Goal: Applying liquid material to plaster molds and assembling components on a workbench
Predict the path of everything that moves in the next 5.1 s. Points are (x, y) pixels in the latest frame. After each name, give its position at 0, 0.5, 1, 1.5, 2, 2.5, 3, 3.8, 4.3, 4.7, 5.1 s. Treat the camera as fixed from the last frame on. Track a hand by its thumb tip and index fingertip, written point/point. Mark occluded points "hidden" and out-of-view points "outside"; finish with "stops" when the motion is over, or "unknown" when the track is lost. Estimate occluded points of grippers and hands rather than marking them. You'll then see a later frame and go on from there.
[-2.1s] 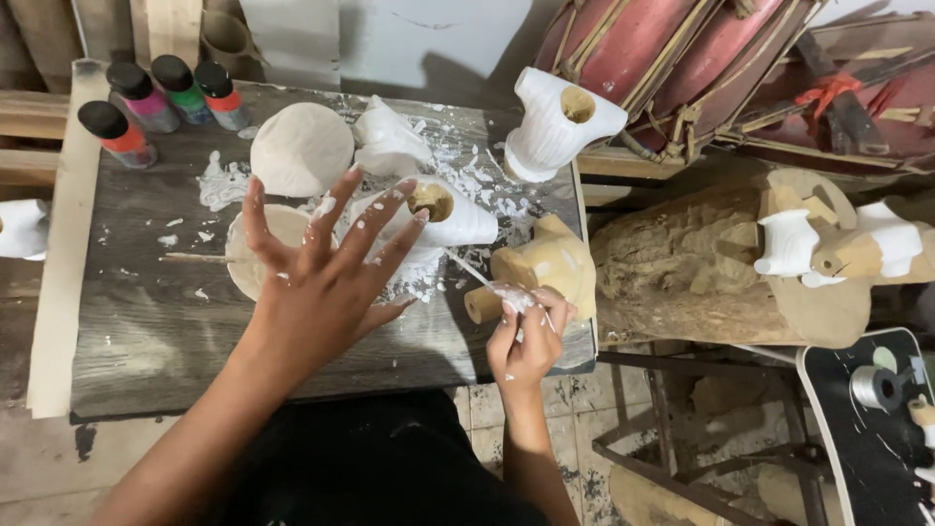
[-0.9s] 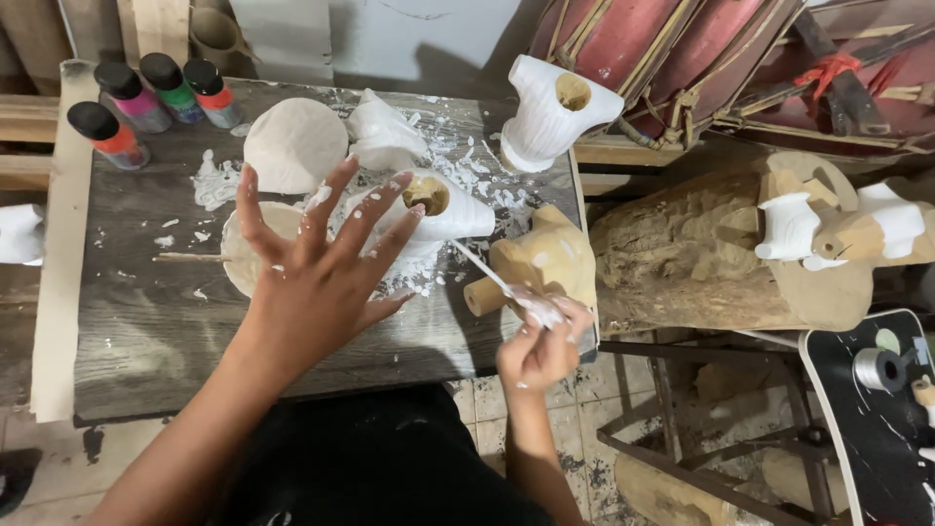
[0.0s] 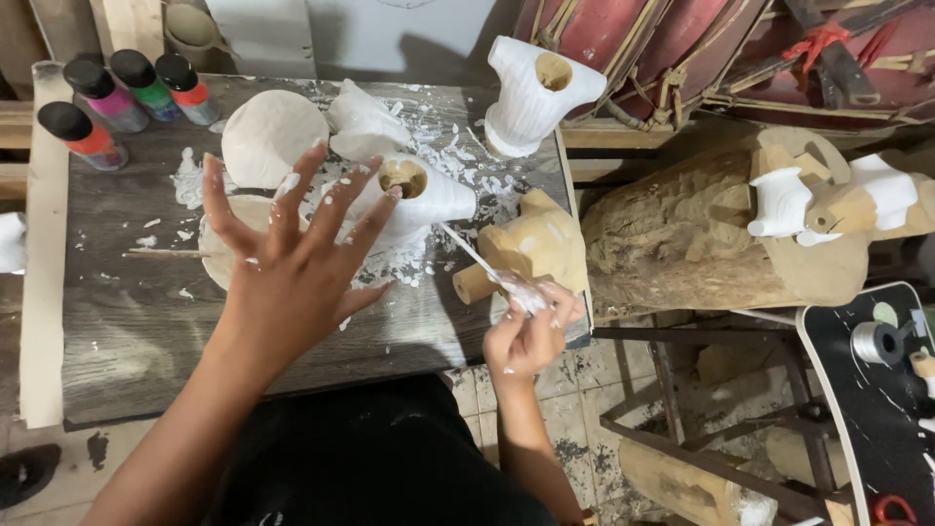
thin paint-covered brush: (481, 262) (475, 258) (470, 250) (474, 248) (458, 251) (467, 258) (462, 273) (477, 264) (458, 270) (435, 270) (420, 272)
white-painted wooden puppet torso: (408, 199) (399, 189) (393, 181) (393, 181) (393, 177) (403, 185) (415, 195) (412, 199) (404, 197) stops
left hand: (398, 292)/(389, 194) (382, 285)/(380, 178) (379, 278)/(377, 166) (384, 266)/(381, 163) (290, 213)/(379, 165) (296, 218)/(403, 164) (376, 208)/(422, 176) (364, 219)/(382, 188) (344, 263)/(340, 196) (334, 267)/(326, 214) (330, 269)/(326, 213)
right hand: (520, 299)/(514, 302) (511, 297)/(502, 297) (510, 303)/(500, 295) (514, 300)/(510, 294) (495, 304)/(494, 288) (506, 315)/(504, 308) (498, 325)/(499, 317) (517, 318)/(515, 305) (495, 313)/(491, 302) (485, 323)/(469, 313) (474, 314)/(442, 300)

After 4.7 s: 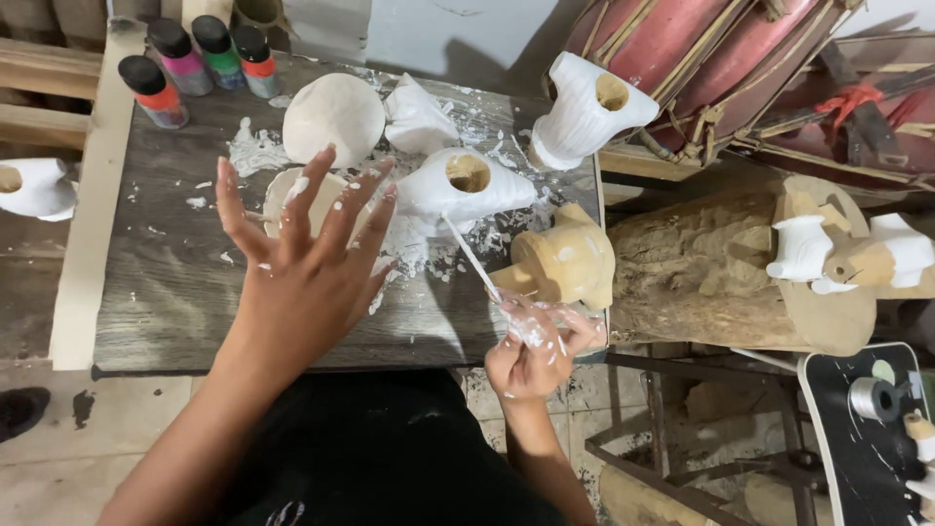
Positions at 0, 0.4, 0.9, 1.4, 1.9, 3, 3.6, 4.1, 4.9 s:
thin paint-covered brush: (478, 267) (460, 268) (466, 271) (456, 286) (472, 280) (454, 270) (443, 273) (418, 273) (414, 270)
left hand: (386, 252)/(389, 199) (383, 252)/(391, 198) (386, 263)/(390, 196) (386, 259)/(390, 202) (389, 264)/(390, 202) (381, 260)/(387, 192) (357, 238)/(380, 190) (332, 195)/(350, 185) (315, 223)/(349, 172)
right hand: (521, 325)/(507, 313) (506, 316)/(478, 298) (505, 342)/(503, 325) (489, 343)/(482, 330) (504, 335)/(486, 317) (486, 313)/(475, 303) (466, 329)/(453, 317) (433, 321)/(418, 304) (422, 320)/(412, 300)

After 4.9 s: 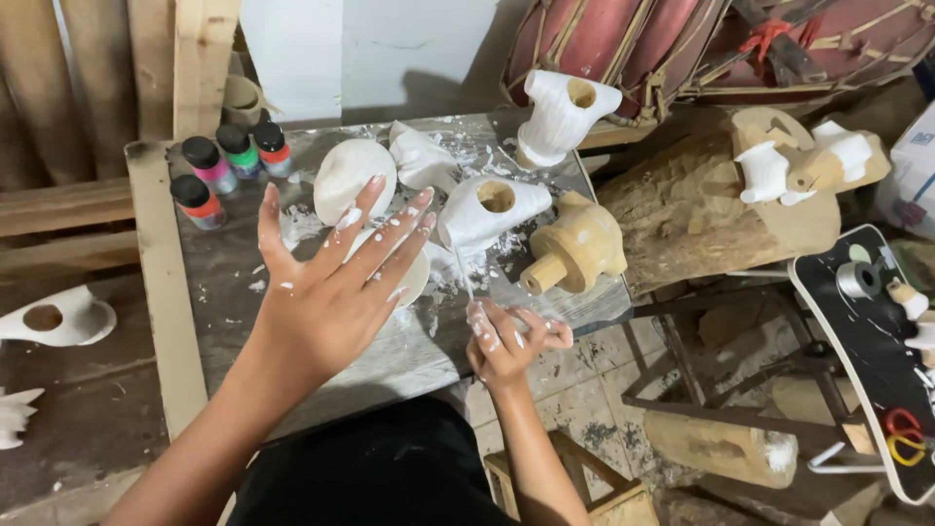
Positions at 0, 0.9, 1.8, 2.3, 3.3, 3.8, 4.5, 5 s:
thin paint-covered brush: (467, 285) (482, 284) (532, 255) (528, 243) (537, 250) (541, 247) (555, 240) (580, 230)
left hand: (410, 270)/(430, 224) (182, 194)/(339, 139) (373, 240)/(374, 163) (404, 271)/(373, 209) (434, 272)/(401, 212) (487, 285)/(427, 207) (518, 253)/(510, 204) (496, 232)/(510, 211)
right hand: (487, 324)/(474, 310) (514, 323)/(493, 308) (585, 286)/(569, 281) (593, 262)/(577, 261) (592, 278)/(597, 263) (596, 271)/(598, 257) (616, 261)/(592, 257) (640, 256)/(620, 245)

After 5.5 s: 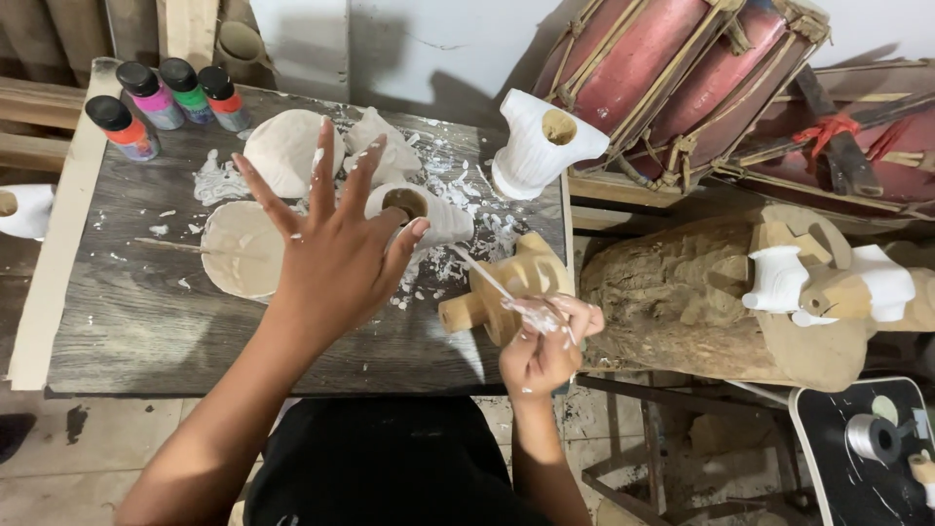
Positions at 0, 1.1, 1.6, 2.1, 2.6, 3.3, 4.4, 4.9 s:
thin paint-covered brush: (494, 283) (499, 281) (507, 273) (504, 273) (491, 265) (453, 263) (465, 243) (468, 244)
white-painted wooden puppet torso: (416, 222) (430, 225) (435, 229) (425, 227) (417, 215) (400, 203) (394, 192) (392, 189)
left hand: (426, 227)/(393, 247) (476, 200)/(411, 246) (483, 193)/(412, 229) (478, 172)/(403, 216) (476, 150)/(420, 174) (476, 116)/(423, 130) (458, 109)/(426, 116) (460, 104)/(423, 111)
right hand: (534, 320)/(524, 311) (546, 336)/(524, 314) (554, 326)/(537, 311) (543, 326)/(531, 311) (526, 313)/(519, 299) (495, 301)/(479, 287) (493, 292)/(484, 280) (498, 291)/(483, 272)

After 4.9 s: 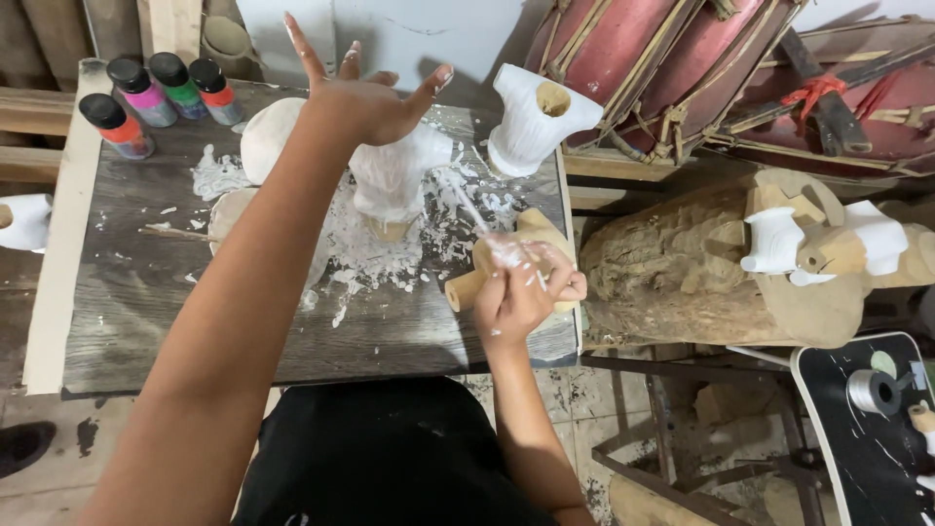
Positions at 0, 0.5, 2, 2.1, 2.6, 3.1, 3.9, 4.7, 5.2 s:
thin paint-covered brush: (475, 216) (474, 216) (457, 243) (450, 249) (463, 263) (445, 276) (375, 264) (275, 232) (319, 241)
white-painted wooden puppet torso: (394, 171) (398, 169) (398, 188) (399, 192) (398, 211) (405, 217) (393, 199) stops
left hand: (458, 79)/(420, 92) (462, 83)/(425, 99) (467, 104)/(419, 104) (467, 108)/(399, 104) (469, 111)/(399, 111) (481, 121)/(408, 124) (211, 215)/(208, 205) (172, 191)/(174, 197) (178, 193)/(169, 202)
right hand: (508, 260)/(491, 243) (508, 259)/(492, 242) (486, 268)/(466, 256) (480, 274)/(460, 268) (505, 296)/(492, 286) (486, 309)/(472, 299) (425, 301)/(413, 281) (266, 245)/(258, 244) (373, 278)/(362, 268)

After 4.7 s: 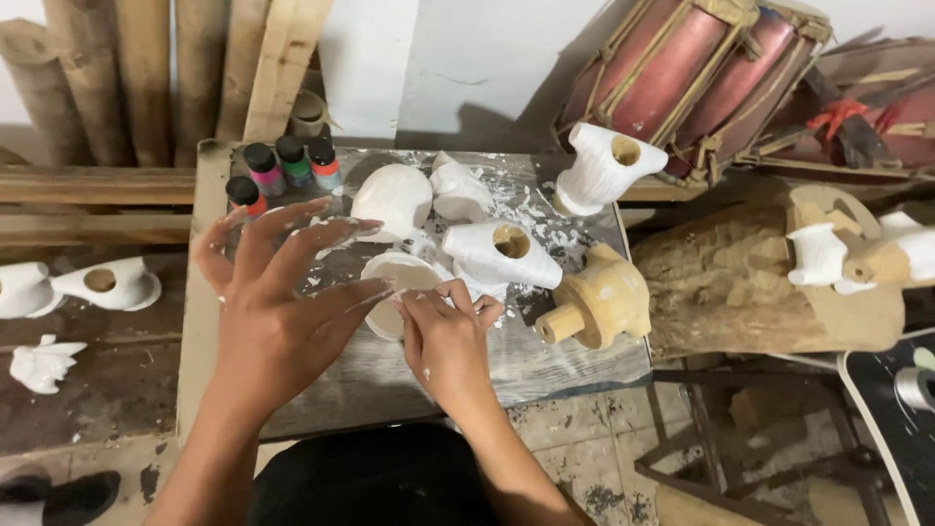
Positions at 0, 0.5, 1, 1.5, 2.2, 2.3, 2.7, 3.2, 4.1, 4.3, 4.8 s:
thin paint-covered brush: (413, 297) (450, 302) (542, 306) (535, 317) (532, 314) (530, 313) (550, 304) (530, 303) (520, 294) (516, 303) (554, 307)
left hand: (377, 282)/(383, 288) (371, 280)/(367, 289) (359, 275)/(371, 277) (369, 280)/(377, 282) (392, 289)/(384, 298) (387, 289)/(386, 295) (388, 286)/(389, 293) (392, 291)/(389, 297) (393, 298)/(393, 303) (395, 298)/(391, 305) (398, 279)/(389, 287)
right hand: (407, 309)/(400, 309) (503, 331)/(489, 323) (609, 344)/(589, 343) (580, 352)/(566, 340) (584, 348)/(570, 338) (582, 345)/(567, 334) (604, 341)/(591, 327) (581, 337)/(569, 327) (577, 331)/(558, 317) (571, 339)/(554, 330) (614, 351)/(598, 337)

